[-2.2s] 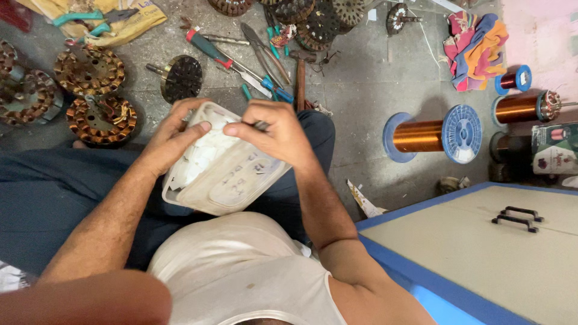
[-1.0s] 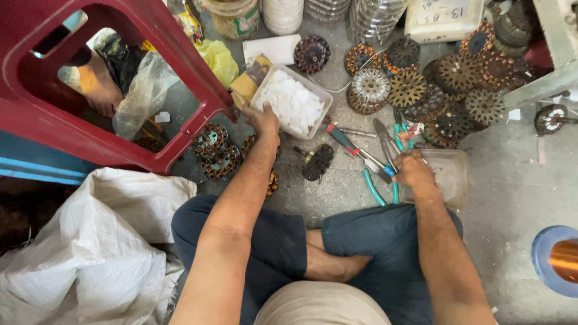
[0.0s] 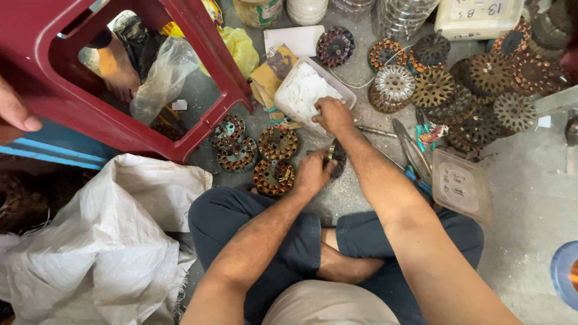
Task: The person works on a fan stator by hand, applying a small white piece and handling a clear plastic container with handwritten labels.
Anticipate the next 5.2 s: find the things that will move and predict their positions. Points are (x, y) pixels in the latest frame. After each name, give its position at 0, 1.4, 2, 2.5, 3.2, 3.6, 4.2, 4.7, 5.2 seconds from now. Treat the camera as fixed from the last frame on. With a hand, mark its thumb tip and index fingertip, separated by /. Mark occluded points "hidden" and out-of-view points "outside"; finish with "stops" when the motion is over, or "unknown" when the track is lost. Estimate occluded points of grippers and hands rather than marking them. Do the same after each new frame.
black fan stator with shaft: (335, 159) (342, 161) (342, 161) (341, 165) (340, 165) (339, 165) (335, 166) (338, 164) (347, 170)
small white insulation piece: hidden (342, 178) (341, 179) (342, 164) (340, 165) (340, 163) hidden hidden hidden
left hand: (335, 163)/(327, 159) (340, 182)/(338, 179) (339, 177)/(336, 177) (338, 178)/(334, 165) (337, 178)/(334, 165) (336, 177)/(334, 165) (336, 172)/(332, 161) (334, 167)/(328, 154) (337, 161)/(336, 156)
right hand: (313, 119)/(317, 105) (346, 181)/(347, 174) (344, 187)/(344, 175) (344, 166)/(344, 162) (343, 167)/(343, 163) (342, 161)/(342, 157) (319, 122)/(320, 114) (330, 117)/(331, 109) (343, 158)/(345, 139)

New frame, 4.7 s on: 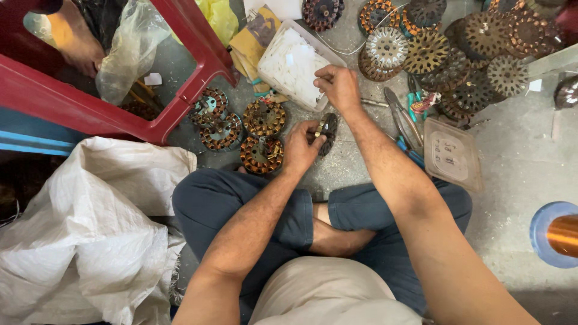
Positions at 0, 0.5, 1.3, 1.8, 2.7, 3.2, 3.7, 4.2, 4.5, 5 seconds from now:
black fan stator with shaft: (326, 134) (336, 140) (336, 140) (339, 154) (337, 142) (336, 136) (335, 134) (334, 134) stops
small white insulation piece: hidden (329, 123) (331, 145) (342, 145) (333, 135) (331, 134) (331, 133) (336, 125) hidden hidden
left hand: (324, 137)/(317, 124) (326, 131)/(324, 126) (328, 141)/(326, 140) (332, 152)/(323, 145) (328, 144)/(325, 135) (328, 144)/(324, 134) (327, 143)/(324, 134) (331, 151)/(323, 133) (328, 146)/(322, 125) (330, 141)/(324, 123)
right hand: (318, 84)/(318, 74) (332, 128)/(334, 107) (332, 156)/(332, 139) (342, 149)/(346, 141) (335, 134)/(337, 128) (333, 134)/(333, 128) (334, 135)/(335, 129) (340, 123)/(340, 116) (321, 96)/(322, 82) (315, 86)/(318, 83)

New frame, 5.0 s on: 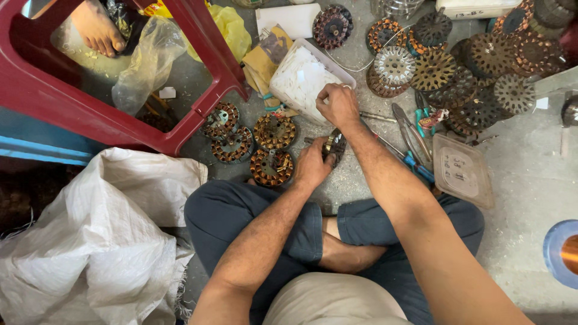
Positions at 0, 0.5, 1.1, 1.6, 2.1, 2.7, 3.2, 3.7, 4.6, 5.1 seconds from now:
black fan stator with shaft: (334, 147) (334, 147) (348, 147) (348, 147) (348, 147) (348, 147) (333, 145) (350, 153) stops
small white insulation piece: hidden hidden (341, 160) (340, 164) (351, 165) (348, 153) (328, 145) (347, 151) (352, 150) (351, 153)
left hand: (333, 156)/(327, 139) (333, 158)/(326, 140) (334, 156)/(335, 157) (336, 165)/(335, 162) (346, 164)/(344, 162) (335, 152)/(335, 149) (322, 152)/(314, 141) (343, 157)/(338, 147) stops
right hand: (319, 102)/(322, 99) (318, 98)/(321, 95) (347, 164)/(347, 157) (346, 166)/(345, 160) (350, 169)/(351, 160) (348, 159)/(350, 150) (337, 150)/(339, 143) (349, 157)/(355, 141) (353, 152)/(355, 147) (354, 157)/(353, 150)

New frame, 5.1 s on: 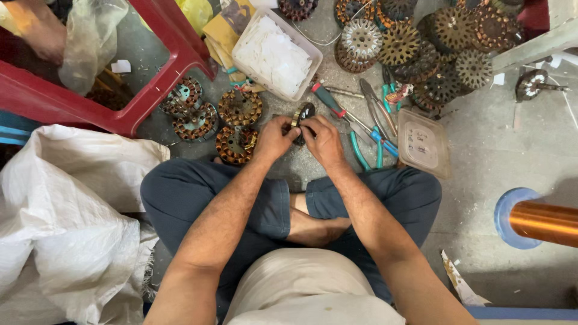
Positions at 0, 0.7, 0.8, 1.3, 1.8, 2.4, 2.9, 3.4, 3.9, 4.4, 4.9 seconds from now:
small white insulation piece: hidden hidden hidden hidden (308, 129) (303, 141) (306, 131) (300, 122) (301, 121) (302, 121) (301, 114)
left hand: (299, 130)/(292, 123) (295, 133)/(288, 116) (295, 132)/(288, 116) (297, 127)/(289, 117) (304, 133)/(305, 129) (301, 137)/(299, 136) (297, 135)/(287, 128) (296, 130)/(292, 123) stops
right hand: (304, 128)/(303, 122) (278, 80)/(279, 72) (276, 81)/(278, 77) (303, 71)/(305, 67) (314, 135)/(314, 127) (304, 140)/(306, 137) (307, 137)/(309, 128) (303, 125)/(304, 119) (302, 122)/(303, 116) (302, 123)/(304, 118) (304, 115)/(304, 108)

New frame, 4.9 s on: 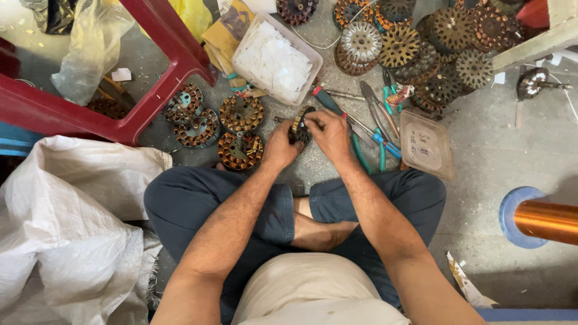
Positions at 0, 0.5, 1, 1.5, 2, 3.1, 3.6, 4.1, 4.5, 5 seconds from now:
small white insulation piece: hidden hidden (306, 93) (313, 128) (312, 143) (309, 153) (311, 125) (308, 122) (307, 128) (305, 128)
left hand: (300, 144)/(294, 125) (299, 132)/(293, 118) (298, 127)/(293, 116) (305, 129)/(307, 125) (309, 145)/(309, 143) (307, 148)/(302, 148) (297, 131)/(293, 129) (301, 136)/(297, 128) stops
right hand: (307, 120)/(308, 114) (286, 87)/(285, 79) (310, 97)/(311, 91) (322, 134)/(323, 128) (317, 146)/(317, 142) (309, 160)/(309, 147) (310, 128)/(312, 122) (306, 129)/(312, 113) (309, 128)/(309, 123) (307, 130)/(308, 126)

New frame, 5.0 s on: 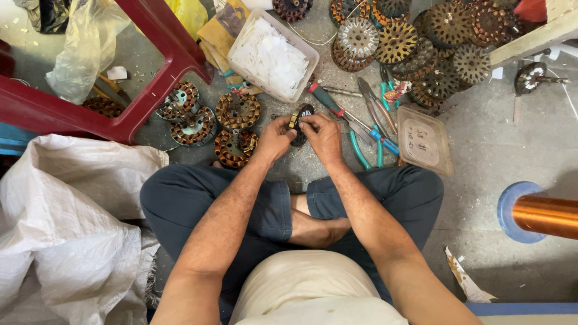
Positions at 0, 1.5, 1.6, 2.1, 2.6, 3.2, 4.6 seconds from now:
small white insulation piece: hidden (298, 144) (296, 144) (301, 124) (301, 122) (300, 119) hidden
left hand: (296, 132)/(294, 119) (297, 141)/(291, 142) (294, 139)/(290, 140) (296, 137)/(290, 126) (295, 133)/(291, 121) (295, 132)/(291, 121) (296, 131)/(289, 112)
right hand: (302, 124)/(303, 119) (300, 148)/(300, 138) (298, 153)/(297, 137) (302, 126)/(303, 119) (302, 121)/(303, 115) (300, 124)/(302, 114) (278, 85)/(276, 79)

